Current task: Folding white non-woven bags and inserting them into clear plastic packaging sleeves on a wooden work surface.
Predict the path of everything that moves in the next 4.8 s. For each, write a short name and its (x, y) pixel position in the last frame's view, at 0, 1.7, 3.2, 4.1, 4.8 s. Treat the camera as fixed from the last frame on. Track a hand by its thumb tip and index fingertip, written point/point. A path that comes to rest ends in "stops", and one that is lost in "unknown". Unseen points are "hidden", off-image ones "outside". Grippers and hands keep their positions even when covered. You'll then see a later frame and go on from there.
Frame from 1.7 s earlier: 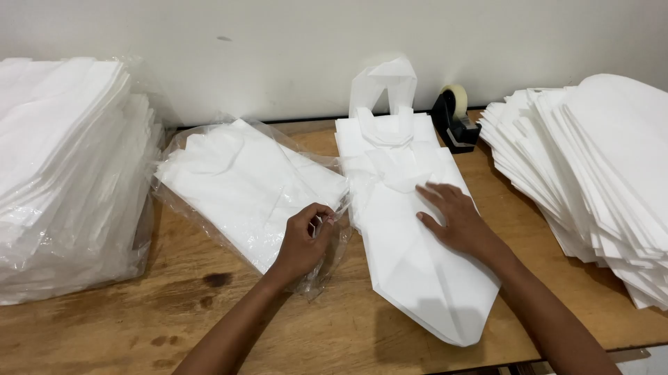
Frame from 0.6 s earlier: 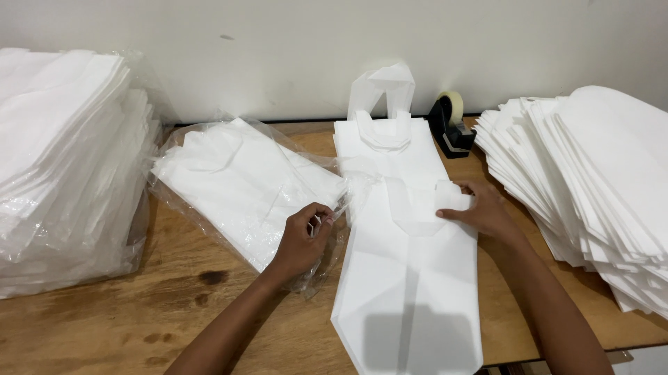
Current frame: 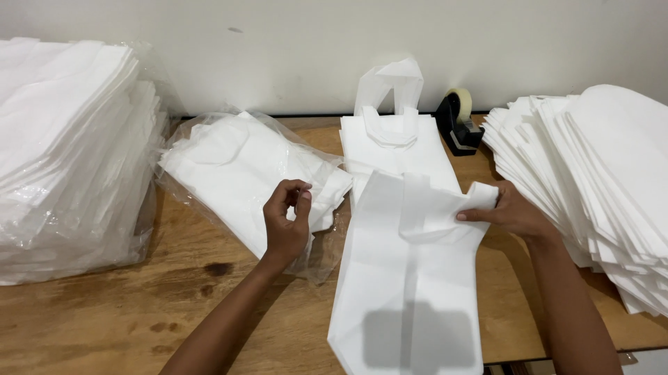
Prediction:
clear plastic packaging sleeve: (254, 187) (256, 186) (255, 184) (253, 181) (264, 179)
bunch of white non-woven bags: (409, 273) (333, 232) (256, 184) (254, 172) (254, 172)
left hand: (305, 192)/(310, 190) (332, 208)/(339, 203) (337, 203)/(342, 199) (334, 200)/(339, 197) (329, 210)/(326, 195)
right hand: (455, 219)/(454, 206) (311, 165)/(305, 163) (277, 184)/(275, 162) (275, 191)/(272, 175) (337, 203)/(342, 182)

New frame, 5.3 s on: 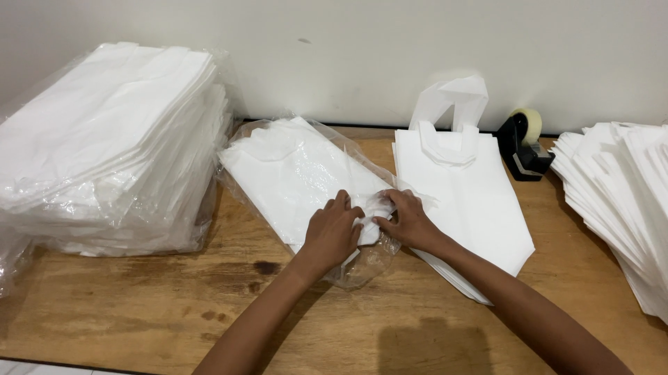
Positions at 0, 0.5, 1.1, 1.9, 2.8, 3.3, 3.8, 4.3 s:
left hand: (358, 228)/(358, 219) (339, 200)/(340, 192) (339, 200)/(340, 193) (361, 214)/(349, 211) (356, 202)/(352, 182) (349, 211)/(357, 203) (368, 219)/(367, 216) (366, 220)/(368, 214)
right hand: (375, 221)/(379, 197) (390, 224)/(387, 209) (402, 227)/(400, 229) (414, 236)/(409, 226) (375, 214)/(371, 204) (354, 237)/(350, 218) (348, 235)/(348, 214) (349, 232)/(350, 218)

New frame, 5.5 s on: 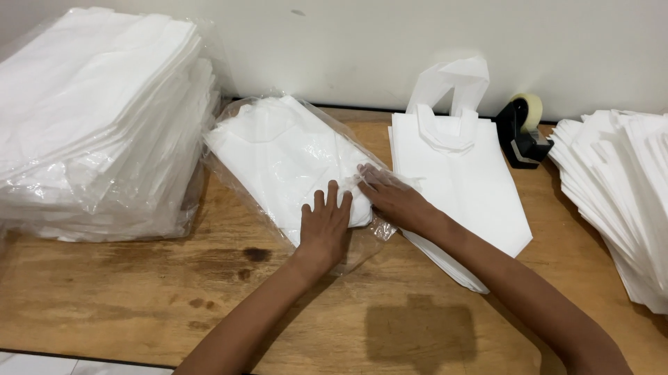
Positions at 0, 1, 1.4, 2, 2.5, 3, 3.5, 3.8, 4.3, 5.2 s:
bunch of white non-woven bags: (458, 192) (458, 192) (458, 192) (458, 192) (458, 192) (458, 192) (474, 221) (477, 253) (489, 275) (463, 153)
left hand: (335, 249)/(345, 194) (335, 237)/(342, 190) (336, 232)/(343, 189) (340, 230)/(341, 188) (360, 246)/(355, 190) (354, 210)/(366, 183) (348, 192)/(363, 172) (338, 192)/(364, 176) (341, 189)/(362, 178) (351, 180)/(362, 171)
right hand: (379, 209)/(354, 180) (374, 209)/(355, 185) (365, 218)/(359, 209) (373, 221)/(363, 212) (383, 228)/(370, 213) (447, 234)/(445, 215) (457, 264)/(449, 243) (448, 287)/(442, 264) (460, 254)/(454, 221) (521, 140)/(509, 136)

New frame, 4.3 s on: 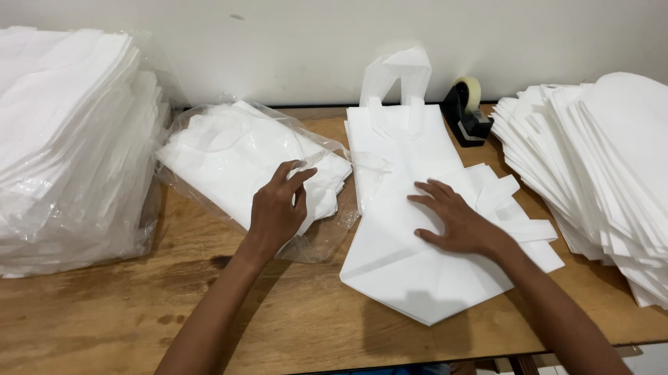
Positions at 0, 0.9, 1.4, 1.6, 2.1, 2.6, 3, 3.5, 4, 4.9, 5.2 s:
clear plastic packaging sleeve: (257, 174) (249, 176) (249, 176) (248, 177) (241, 178) (247, 175) (240, 171) (239, 175) (242, 175) (245, 177) (239, 176)
bunch of white non-woven bags: (444, 248) (408, 138) (373, 156) (369, 170) (406, 199) (434, 222) (395, 221) (408, 217) (397, 169) (360, 219) (408, 225)
left hand: (297, 186)/(316, 172) (300, 175)/(313, 166) (316, 189)/(315, 177) (325, 197)/(326, 188) (293, 183)/(304, 153) (290, 190)/(320, 164) (287, 190)/(316, 163) (290, 189)/(309, 154) (307, 211)/(330, 166) (326, 203)/(329, 170) (292, 181)/(313, 157)
right hand: (417, 233)/(410, 203) (456, 121)/(446, 118) (421, 175)/(457, 154) (362, 223)/(367, 163) (372, 199)/(372, 152) (407, 228)/(400, 201) (324, 214)/(315, 180) (373, 202)/(370, 179) (441, 96)/(441, 106) (366, 187)/(366, 180) (401, 158)/(396, 151)

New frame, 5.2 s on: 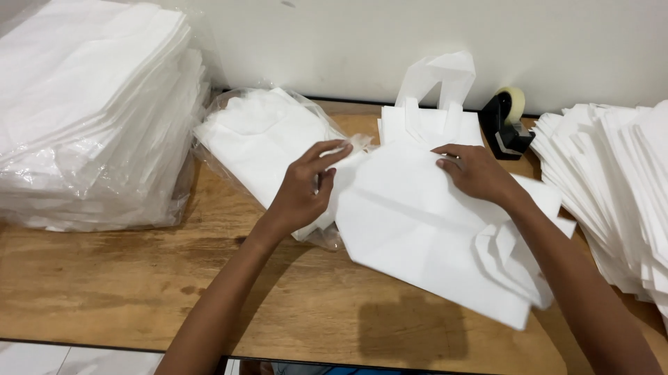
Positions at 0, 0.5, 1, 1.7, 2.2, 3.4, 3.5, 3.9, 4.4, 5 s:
clear plastic packaging sleeve: (282, 159) (285, 161) (284, 158) (281, 158) (280, 157) (281, 156) (282, 155) (294, 160) stops
bunch of white non-woven bags: (438, 229) (391, 240) (351, 219) (305, 180) (286, 161) (280, 153) (280, 151) (292, 152) stops
bunch of white non-woven bags: (433, 133) (433, 133) (433, 133) (433, 133) (433, 133) (433, 133) (433, 133) (433, 133) (444, 208) (465, 236)
left hand: (330, 171)/(355, 149) (343, 197)/(378, 172) (343, 194)/(378, 181) (339, 193)/(370, 182) (341, 193)/(372, 184) (343, 187)/(371, 177) (342, 186)/(371, 178) (363, 210)/(380, 188) (356, 207)/(374, 169) (342, 187)/(363, 148)
right hand: (439, 161)/(434, 153) (394, 185)/(399, 181) (304, 178)/(292, 158) (264, 140)/(263, 128) (264, 147)/(262, 136) (327, 170)/(318, 163) (355, 185)/(349, 184) (429, 214)/(425, 196) (419, 250)/(416, 223) (433, 245)/(425, 224)

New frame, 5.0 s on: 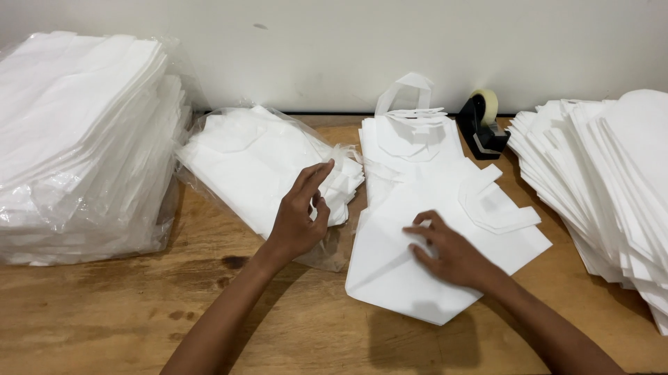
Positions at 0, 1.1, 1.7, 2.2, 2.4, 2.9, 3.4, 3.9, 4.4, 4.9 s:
bunch of white non-woven bags: (444, 242) (435, 290) (438, 290) (375, 259) (359, 251) (363, 234) (371, 235) (410, 236) (426, 242) (389, 251)
left hand: (317, 203)/(333, 164) (325, 208)/(342, 172) (322, 205)/(343, 174) (332, 215)/(355, 204) (342, 218)/(349, 212) (323, 199)/(346, 191) (326, 202)/(344, 195) (315, 187)/(330, 163) (312, 213)/(338, 166) (302, 218)/(344, 174)
right hand: (414, 253)/(406, 233) (421, 248)/(406, 217) (420, 239)/(411, 229) (352, 220)/(335, 213) (344, 212)/(335, 202) (442, 168)/(456, 151) (424, 174)/(432, 163) (452, 179)/(454, 157) (462, 180)/(461, 161) (386, 194)/(407, 166)

